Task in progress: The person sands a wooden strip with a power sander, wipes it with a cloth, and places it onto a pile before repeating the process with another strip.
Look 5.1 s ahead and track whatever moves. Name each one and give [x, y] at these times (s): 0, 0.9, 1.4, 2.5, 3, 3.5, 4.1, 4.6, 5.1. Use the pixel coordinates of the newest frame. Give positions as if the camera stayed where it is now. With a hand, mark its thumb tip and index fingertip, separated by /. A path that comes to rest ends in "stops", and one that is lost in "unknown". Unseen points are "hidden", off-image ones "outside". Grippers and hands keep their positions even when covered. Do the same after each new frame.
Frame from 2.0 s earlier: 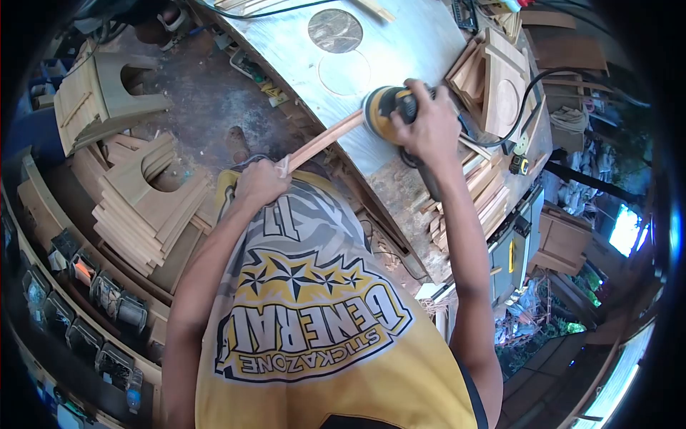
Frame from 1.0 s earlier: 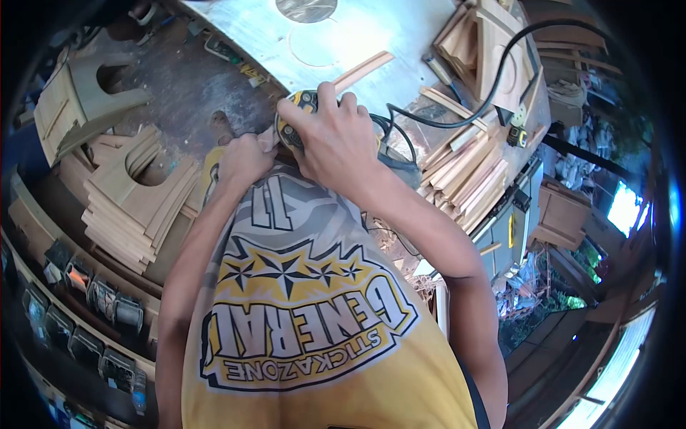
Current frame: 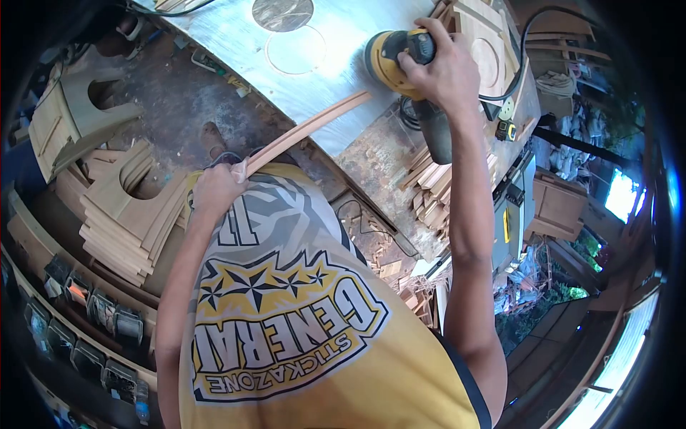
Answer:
yellow and black power sander: [401, 60] [397, 83] [356, 82] [296, 109] [286, 123] [279, 114] [270, 122] [293, 101] [289, 114]
reddish wooden strip: [303, 129] [294, 109] [293, 112] [298, 103] [300, 82] [303, 90] [306, 87] [305, 98] [300, 111]
left hand: [244, 177]/[233, 176] [229, 168]/[218, 167] [233, 169]/[223, 168] [256, 151]/[242, 151] [249, 151]/[243, 138] [248, 151]/[246, 140] [252, 153]/[248, 143] [256, 160]/[251, 149] [255, 167]/[244, 158]
right hand: [404, 54]/[417, 21] [397, 79]/[409, 49] [358, 73]/[371, 41] [300, 119]/[294, 86] [292, 136]/[276, 105] [288, 124]/[270, 95] [276, 135]/[255, 109] [297, 108]/[285, 74] [287, 125]/[281, 95]

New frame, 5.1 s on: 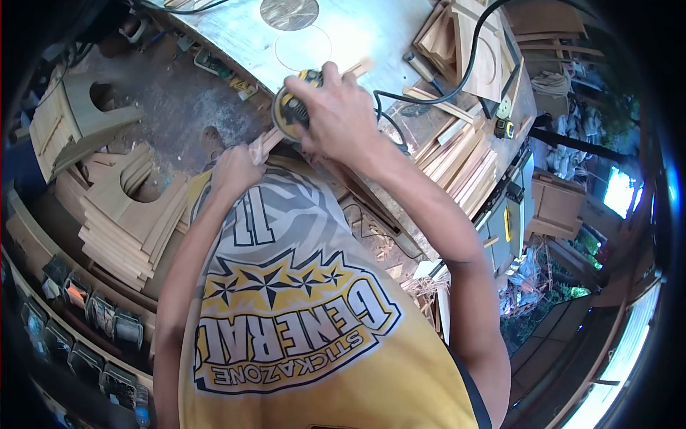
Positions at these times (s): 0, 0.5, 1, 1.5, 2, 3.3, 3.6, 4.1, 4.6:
yellow and black power sander: [300, 105] [382, 61] [359, 76] [287, 106] [379, 41] [364, 43] [368, 43] [374, 43] [368, 23]
reddish wooden strip: [305, 108] [297, 116] [289, 124] [296, 115] [213, 74] [238, 15] outside outside outside
left hand: [261, 163]/[250, 155] [238, 172]/[230, 163] [233, 173]/[228, 169] [241, 168]/[234, 160] [127, 201]/[111, 194] [130, 26]/[123, 28] outside unknown
right hand: [298, 116]/[293, 87] [383, 51]/[394, 22] [361, 67]/[373, 35] [295, 121]/[281, 90] [377, 35]/[392, 4] [336, 41]/[350, 8] [330, 31]/[339, 18] [339, 12]/[343, 12] [335, 9]/[336, 12]

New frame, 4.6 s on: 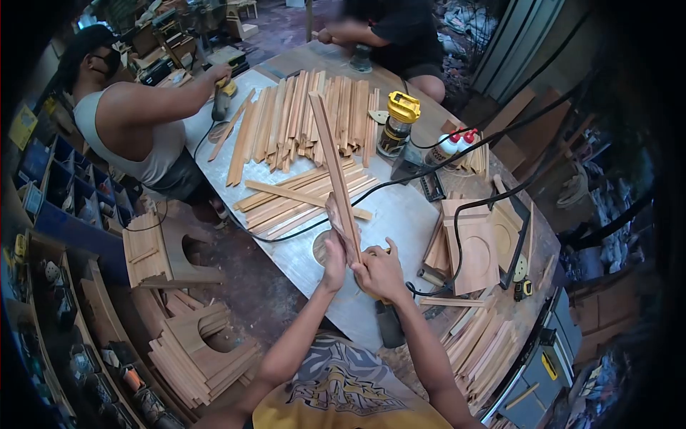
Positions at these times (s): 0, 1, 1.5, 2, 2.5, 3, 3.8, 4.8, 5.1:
yellow and black power sander: [376, 268] [372, 281] [376, 291] [353, 321] [350, 326] [377, 310] [361, 314] [387, 292] [373, 295]
reddish wooden strip: [337, 180] [335, 198] [312, 318] [344, 328] [350, 334] [348, 326] [339, 332] [335, 324] [333, 325]
left hand: [321, 238]/[347, 218] [332, 229]/[334, 235] [302, 349]/[302, 354] [321, 356]/[310, 353] [319, 359]/[313, 353] [318, 356]/[309, 352] [310, 358]/[301, 354] [300, 358]/[292, 354] [302, 357]/[294, 351]
right hand: [353, 263]/[357, 261] [362, 289]/[364, 262] [378, 292]/[379, 259] [354, 325]/[351, 298] [351, 332]/[345, 311] [378, 311]/[380, 288] [362, 316]/[358, 294] [385, 286]/[389, 262] [370, 291]/[374, 264]

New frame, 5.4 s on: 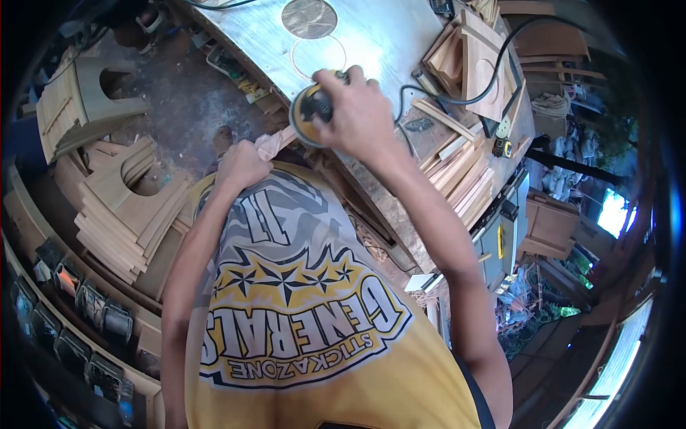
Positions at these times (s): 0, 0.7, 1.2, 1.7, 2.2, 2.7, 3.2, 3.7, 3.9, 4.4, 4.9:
yellow and black power sander: [318, 112] [342, 88] [444, 44] outside outside [428, 1] [440, 44] stops
reddish wooden strip: [287, 135] [286, 142] outside outside stops
pale wooden strip: hidden hidden hidden hidden hidden hidden outside [440, 23] [427, 1] [409, 6] [401, 13]
left hand: [265, 161]/[252, 156] [259, 165]/[244, 163] [173, 51]/[154, 51] outside outside outside [267, 87]/[268, 49] [316, 71]/[311, 19] [360, 87]/[338, 30] [331, 55]/[347, 62] [368, 83]/[358, 81]
right hand: [320, 117]/[318, 79] [331, 104]/[330, 68] [390, 52]/[401, 27] [375, 33]/[396, 18] [372, 19]/[397, 23] [374, 28]/[386, 27] [341, 45]/[362, 30] [356, 43]/[351, 47] [362, 37]/[357, 38] [365, 31]/[356, 27] [362, 31]/[363, 35]

